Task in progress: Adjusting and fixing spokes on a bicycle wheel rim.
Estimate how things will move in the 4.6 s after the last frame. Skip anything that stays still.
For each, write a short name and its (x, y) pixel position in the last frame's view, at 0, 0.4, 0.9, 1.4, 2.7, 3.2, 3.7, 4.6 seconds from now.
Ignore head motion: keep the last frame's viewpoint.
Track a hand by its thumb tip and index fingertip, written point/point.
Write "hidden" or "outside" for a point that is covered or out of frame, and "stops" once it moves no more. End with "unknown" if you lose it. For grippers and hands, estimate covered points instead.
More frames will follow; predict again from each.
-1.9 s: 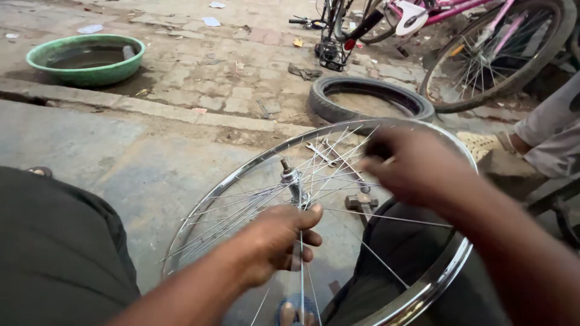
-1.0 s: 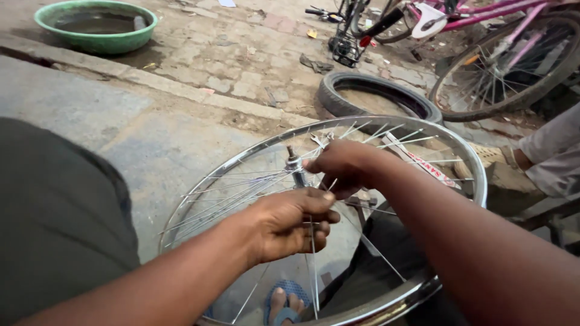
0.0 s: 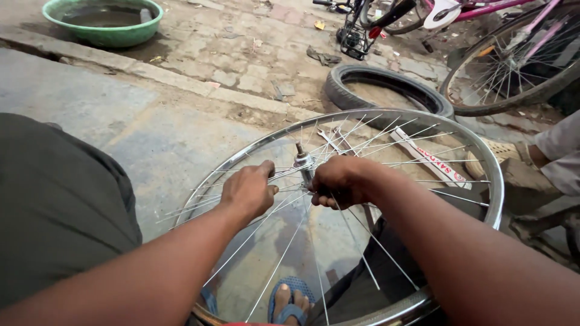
chrome spoked bicycle wheel: (328, 206) (329, 208) (326, 209) (324, 207) (346, 196) (359, 196) (359, 205) (391, 208)
left hand: (276, 189)/(270, 174) (307, 199)/(304, 206) (263, 175)/(260, 181) (307, 172)/(312, 185) (395, 236)/(383, 239) (414, 235)/(400, 240) (436, 188)/(440, 200) (423, 227)/(425, 238)
right hand: (312, 187)/(315, 197) (306, 188)/(300, 198) (312, 180)/(316, 186) (340, 197)/(335, 208) (497, 293)/(493, 306) unknown

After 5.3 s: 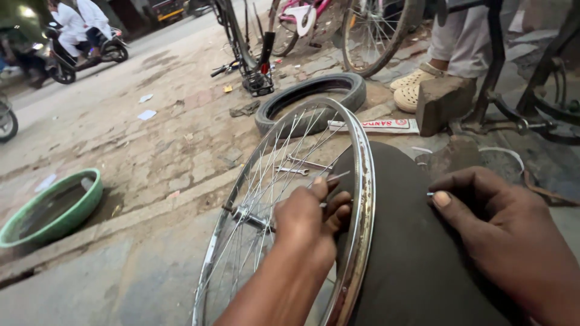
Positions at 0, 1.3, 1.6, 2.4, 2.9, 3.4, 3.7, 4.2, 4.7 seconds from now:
chrome spoked bicycle wheel: (285, 222) (283, 220) (282, 221) (278, 225) (266, 232) stops
small metal spoke nipple: (430, 194) (365, 157) (363, 157) hidden hidden hidden hidden hidden hidden
left hand: (317, 180)/(330, 182) (334, 173)/(345, 178) (332, 171)/(345, 177) (333, 174)/(344, 181) (323, 242)/(330, 242) (327, 248)/(327, 231) (326, 247)/(328, 232) stops
right hand: (435, 199)/(437, 194) (371, 160)/(387, 145) (370, 160)/(386, 147) (367, 159)/(385, 139) (365, 165)/(380, 136) (363, 165)/(373, 136) (365, 164)/(380, 129) (357, 163)/(371, 135) (361, 160)/(373, 137)

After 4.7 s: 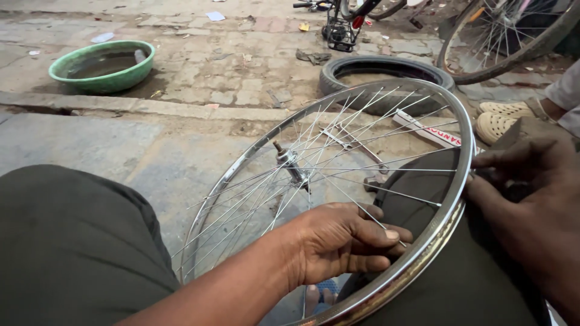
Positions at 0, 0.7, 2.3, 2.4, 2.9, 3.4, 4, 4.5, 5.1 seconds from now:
chrome spoked bicycle wheel: (324, 190) (320, 191) (343, 183) (343, 183) (363, 184) (356, 188) (350, 186) (345, 189) (339, 184)
left hand: (386, 232)/(378, 219) (385, 234)/(375, 219) (387, 218)/(401, 233) (388, 219)/(398, 233) (415, 218)/(411, 224) (431, 231)/(419, 232) (433, 235)/(419, 218) (434, 240)/(427, 243) (446, 228)/(435, 243)

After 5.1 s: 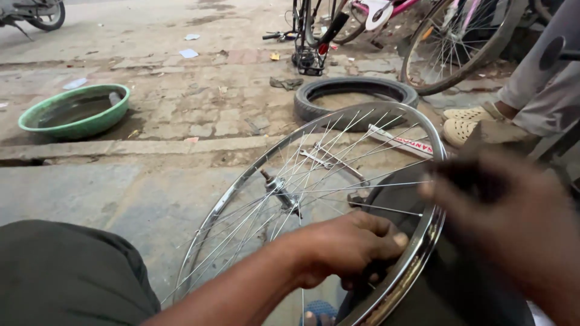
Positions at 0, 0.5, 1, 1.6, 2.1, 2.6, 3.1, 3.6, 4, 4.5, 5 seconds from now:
chrome spoked bicycle wheel: (308, 213) (313, 214) (311, 218) (307, 221) (316, 219) (302, 224) (305, 214) (306, 214) (306, 215) (310, 214) (304, 216)
left hand: (409, 245)/(403, 261) (409, 247)/(407, 261) (410, 235)/(413, 266) (406, 237)/(405, 265) (230, 247)/(221, 229) (305, 226)/(301, 234) (251, 216)/(241, 215) (249, 210)/(245, 205) (249, 209)/(245, 205) (267, 210)/(264, 218) (276, 201)/(277, 217)
right hand: (427, 188)/(438, 173) (417, 268)/(441, 246) (413, 269)/(436, 245) (410, 264)/(432, 248) (446, 236)/(463, 222) (301, 194)/(309, 227) (298, 218)/(309, 225) (299, 217)/(313, 226) (299, 217)/(313, 228) (298, 230)/(310, 233) (289, 240)/(293, 220)

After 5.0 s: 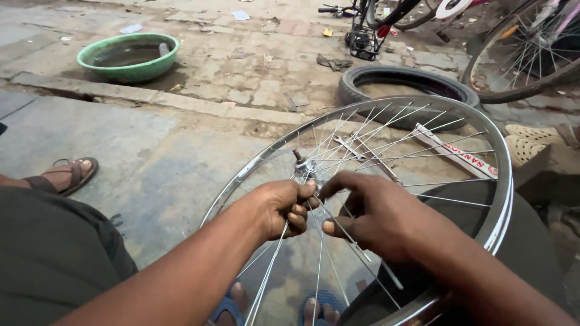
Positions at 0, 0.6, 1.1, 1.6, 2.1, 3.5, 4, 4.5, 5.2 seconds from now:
chrome spoked bicycle wheel: (343, 204) (340, 203) (347, 205) (347, 200) (346, 205) (348, 209) (372, 209) (371, 214) (397, 227)
left hand: (313, 181)/(311, 198) (276, 203)/(263, 205) (249, 193)/(250, 170) (313, 185)/(319, 194) (323, 186)/(327, 193) (418, 220)/(419, 233) (446, 232)/(443, 245) (451, 226)/(452, 243) (469, 229)/(473, 251)
right hand: (327, 227)/(334, 206) (336, 193)/(342, 208) (342, 236)/(344, 227) (345, 217)/(351, 190) (353, 229)/(364, 217) outside unknown

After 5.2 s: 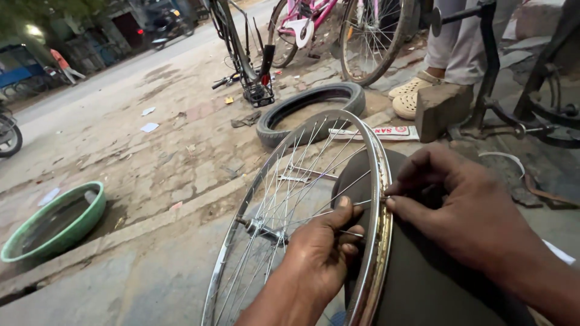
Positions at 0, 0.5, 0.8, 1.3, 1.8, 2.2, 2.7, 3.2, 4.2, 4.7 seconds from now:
chrome spoked bicycle wheel: (295, 231) (291, 232) (290, 232) (283, 238) (278, 236) (275, 242) (274, 243) (274, 244) (284, 227) (283, 225)
left hand: (344, 199)/(358, 212) (345, 202)/(360, 211) (345, 200)/(358, 211) (339, 201)/(345, 213) (332, 207)/(334, 225) (337, 265)/(338, 269) (344, 283)/(342, 274) (347, 285)/(348, 274) (342, 290)/(343, 278) (326, 272)/(332, 282)
right hand: (394, 203)/(404, 187) (391, 205)/(405, 189) (386, 201)/(403, 184) (382, 200)/(397, 182) (382, 206)/(392, 183) (384, 211)/(393, 183) (380, 205)/(396, 178) (384, 206)/(399, 187) (464, 173)/(484, 174) unknown

